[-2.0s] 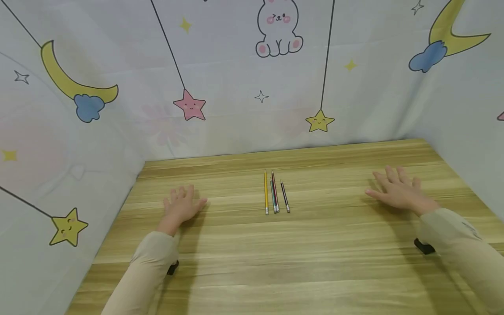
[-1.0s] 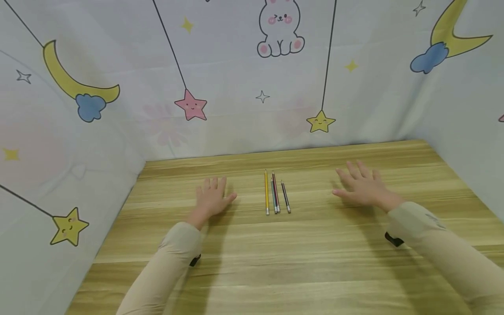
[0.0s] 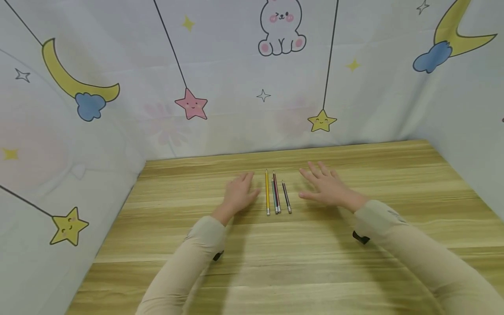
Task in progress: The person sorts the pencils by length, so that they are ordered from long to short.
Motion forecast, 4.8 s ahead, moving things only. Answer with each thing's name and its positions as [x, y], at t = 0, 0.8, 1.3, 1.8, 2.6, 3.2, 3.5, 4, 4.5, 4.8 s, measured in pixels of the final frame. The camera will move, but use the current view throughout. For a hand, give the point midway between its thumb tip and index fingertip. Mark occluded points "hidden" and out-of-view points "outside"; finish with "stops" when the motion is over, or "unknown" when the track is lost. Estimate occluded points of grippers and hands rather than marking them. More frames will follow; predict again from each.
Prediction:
yellow pencil: [267, 192] [267, 192] [267, 192] [267, 192] [267, 192] [267, 192] [267, 192] [265, 190] [272, 190] [279, 193]
red striped pencil: [277, 192] [277, 192] [277, 192] [277, 192] [278, 191] [279, 191] [279, 191] [283, 185] [290, 184] [293, 185]
left hand: [253, 180] [260, 180] [262, 182] [262, 184] [263, 185] [264, 186] [264, 188] [263, 184] [268, 185] [274, 189]
right hand: [294, 181] [281, 173] [274, 175] [269, 180] [270, 184] [271, 185] [270, 184] [273, 179] [281, 178] [285, 180]

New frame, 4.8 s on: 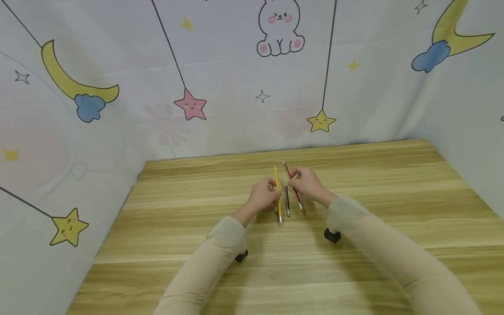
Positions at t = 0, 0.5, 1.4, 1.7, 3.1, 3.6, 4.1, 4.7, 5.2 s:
yellow pencil: [278, 193] [287, 201] [302, 223] [303, 229] [305, 235] stops
red striped pencil: [292, 185] [301, 191] [314, 202] [316, 207] [316, 222] [315, 229] [312, 237] stops
left hand: [273, 189] [283, 198] [296, 217] [297, 222] [298, 228] [298, 226] stops
right hand: [284, 180] [294, 185] [305, 197] [307, 201] [308, 215] [305, 221] [301, 226] stops

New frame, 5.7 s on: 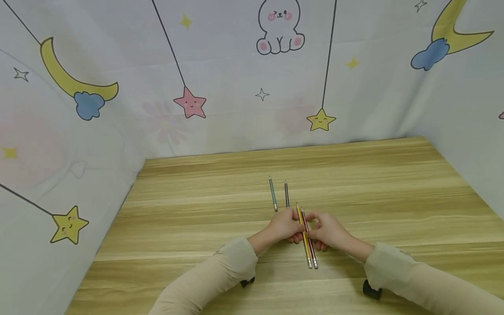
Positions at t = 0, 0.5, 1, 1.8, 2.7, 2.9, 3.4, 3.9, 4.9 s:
left hand: [297, 223] [296, 226] [292, 225] [286, 205] [273, 186] stops
right hand: [300, 225] [300, 229] [301, 223] [294, 196] [284, 184] [283, 184] [280, 187] stops

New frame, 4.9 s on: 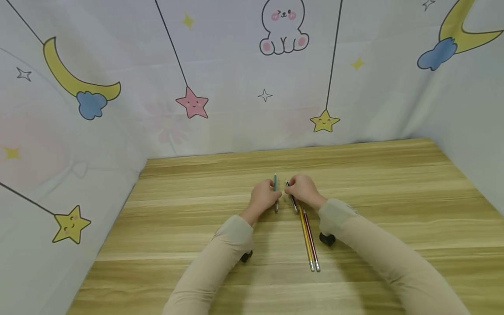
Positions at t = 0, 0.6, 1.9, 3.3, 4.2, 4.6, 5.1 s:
green pencil: [276, 192] [285, 191] [310, 205] [324, 239] [325, 238] [325, 239] [321, 242]
short dark pencil: [292, 196] [297, 191] [320, 199] [328, 210] [331, 209] [332, 209] [330, 216]
left hand: [273, 189] [281, 190] [305, 205] [318, 235] [321, 231] [321, 233] [317, 236]
right hand: [282, 189] [289, 182] [312, 188] [319, 198] [322, 196] [323, 197] [321, 204]

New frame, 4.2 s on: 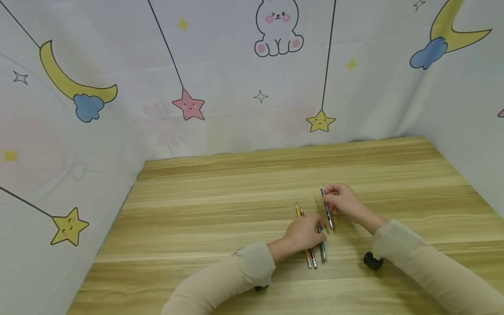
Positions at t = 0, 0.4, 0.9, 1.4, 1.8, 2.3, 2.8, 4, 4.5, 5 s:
short dark pencil: [327, 208] [328, 209] [325, 215] [325, 226] [327, 234] [327, 241] [325, 244] stops
left hand: [317, 231] [317, 232] [313, 236] [313, 237] [313, 237] [313, 238] [312, 238] [312, 238] [309, 238] [292, 227]
right hand: [318, 196] [318, 197] [317, 204] [315, 214] [316, 221] [316, 228] [313, 228] [312, 229] [312, 230] [318, 221]

